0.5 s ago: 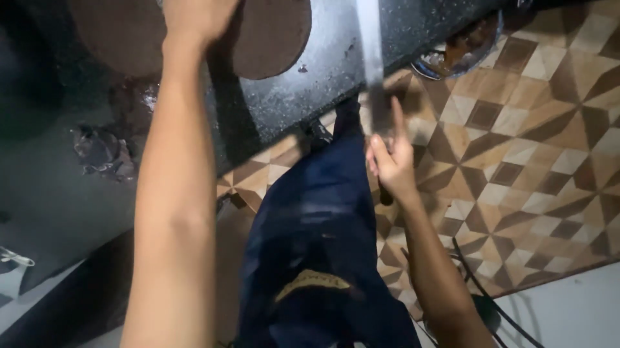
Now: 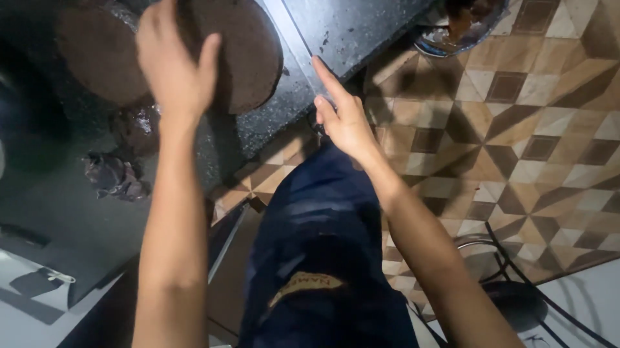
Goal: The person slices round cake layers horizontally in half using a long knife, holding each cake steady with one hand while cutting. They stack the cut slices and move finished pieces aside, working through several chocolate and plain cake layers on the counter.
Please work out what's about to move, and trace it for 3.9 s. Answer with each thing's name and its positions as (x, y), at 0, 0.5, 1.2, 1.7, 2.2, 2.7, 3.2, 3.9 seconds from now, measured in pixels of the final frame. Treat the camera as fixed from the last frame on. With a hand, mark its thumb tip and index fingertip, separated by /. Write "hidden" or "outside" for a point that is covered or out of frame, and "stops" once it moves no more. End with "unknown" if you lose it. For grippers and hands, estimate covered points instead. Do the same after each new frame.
long cake knife: (305, 68) (310, 100) (306, 126) (306, 112) (298, 67) (302, 46) (297, 46) (299, 139)
large chocolate cake base layer: (231, 56) (231, 56) (231, 56) (240, 61) (219, 52) (224, 59) (231, 61) (231, 61)
left hand: (211, 43)/(163, 6) (250, 35)/(215, 1) (246, 33)/(208, 11) (241, 21)/outside (215, 39)/(156, 12) (246, 40)/(212, 7) (251, 38)/outside (244, 42)/(222, 24)
right hand: (320, 102)/(318, 58) (322, 140)/(323, 102) (319, 162)/(322, 131) (317, 148)/(317, 114) (312, 95)/(305, 51) (313, 78)/(302, 33) (314, 81)/(306, 38) (314, 170)/(314, 139)

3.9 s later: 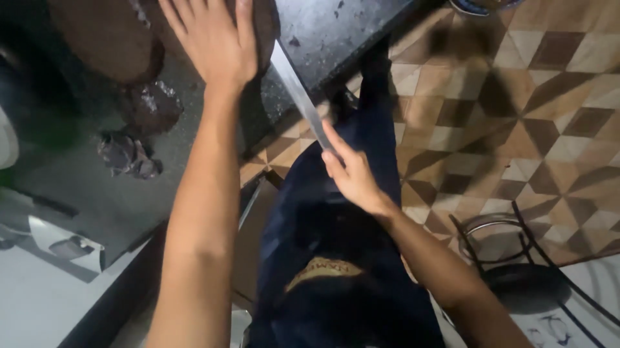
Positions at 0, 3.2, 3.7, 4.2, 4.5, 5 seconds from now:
long cake knife: (308, 111) (275, 107) (307, 154) (336, 55) outside outside
large chocolate cake middle slice: hidden hidden (110, 36) (70, 35) (73, 30) outside
right hand: (323, 146)/(324, 112) (293, 128)/(283, 96) (365, 211)/(353, 184) unknown

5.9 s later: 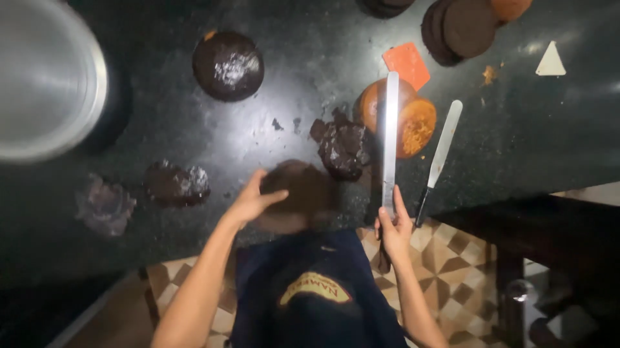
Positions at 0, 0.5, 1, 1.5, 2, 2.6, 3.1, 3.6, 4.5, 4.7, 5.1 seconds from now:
long cake knife: (389, 169) (416, 117) (415, 79) (423, 77) (433, 95) (373, 222) (314, 186) (303, 212) (268, 224) (333, 207) (316, 206)
large chocolate cake base layer: (295, 197) (314, 37) (310, 14) (305, 25) (305, 25) (305, 25) hidden hidden hidden hidden hidden
small chocolate cake: (228, 66) (228, 66) (228, 66) (228, 66) (228, 66) (250, 106) (288, 164) (296, 175) (296, 175) (296, 175) (291, 177)
left hand: (284, 189)/(272, 174) (303, 39)/(293, 17) (318, 28)/(314, 8) (335, 31)/(333, 29) (311, 110)/(314, 89) (252, 93)/(240, 75) (285, 162)/(273, 134) (295, 164)/(284, 136) (291, 153)/(288, 141) unknown
right hand: (380, 206)/(396, 183) (406, 166)/(422, 143) (408, 137)/(423, 114) (414, 135)/(431, 111) (407, 165)/(431, 143) (344, 280)/(370, 261) (316, 235)/(322, 212) (300, 247)/(307, 224) (283, 264)/(284, 241) (318, 244)/(332, 223) (312, 238)/(322, 217)

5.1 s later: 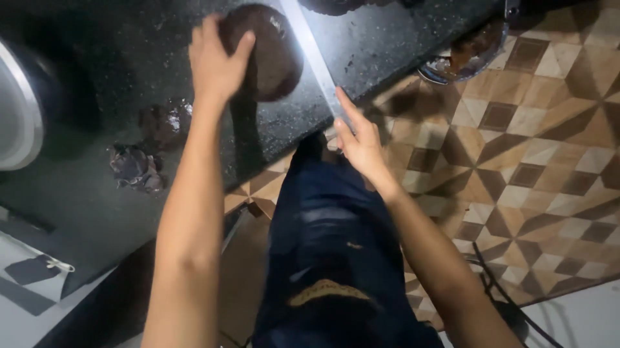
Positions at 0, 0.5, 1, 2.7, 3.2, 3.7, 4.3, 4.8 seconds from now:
long cake knife: (325, 77) (326, 107) (313, 130) (339, 80) (305, 99) (277, 130) hidden hidden
small chocolate cake: (260, 53) (271, 62) (271, 62) (271, 62) (271, 62) (271, 62) (266, 24) (269, 63)
glossy chocolate cake crust trimming: hidden hidden hidden hidden hidden (285, 50) (430, 2) (430, 2)
left hand: (250, 39)/(218, 11) (284, 43)/(252, 15) (277, 43)/(247, 27) (271, 34)/(242, 11) unknown
right hand: (338, 122)/(340, 89) (336, 154)/(339, 125) (323, 162)/(327, 134) (345, 113)/(346, 77) (318, 135)/(316, 103) (310, 164)/(299, 137) unknown

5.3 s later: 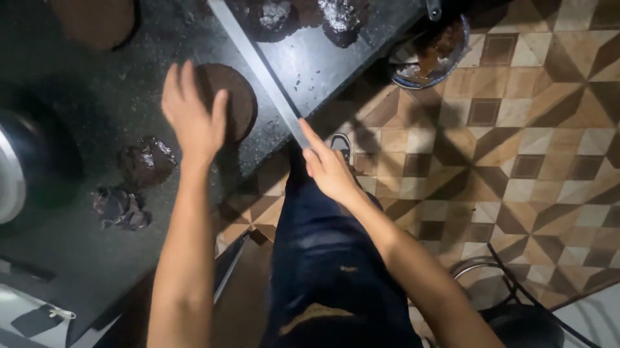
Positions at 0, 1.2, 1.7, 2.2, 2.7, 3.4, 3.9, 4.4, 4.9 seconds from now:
long cake knife: (276, 97) (284, 144) (272, 141) (283, 158) (278, 126) (289, 118) (273, 136) (249, 178) (305, 153)
small chocolate cake slice: hidden hidden hidden hidden hidden hidden hidden (225, 89) (122, 9)
left hand: (224, 94)/(188, 65) (236, 84)/(201, 54) (225, 79)/(190, 57) (217, 83)/(181, 62) (231, 85)/(191, 60) (227, 81)/(188, 59) (223, 80)/(190, 63) (220, 79)/(189, 66) (97, 2)/(78, 1)
right hand: (309, 154)/(304, 121) (306, 189)/(303, 161) (293, 179)/(289, 150) (307, 193)/(302, 166) (300, 157)/(294, 129) (311, 150)/(305, 118) (293, 170)/(287, 142) (293, 204)/(281, 183) (335, 207)/(328, 181)

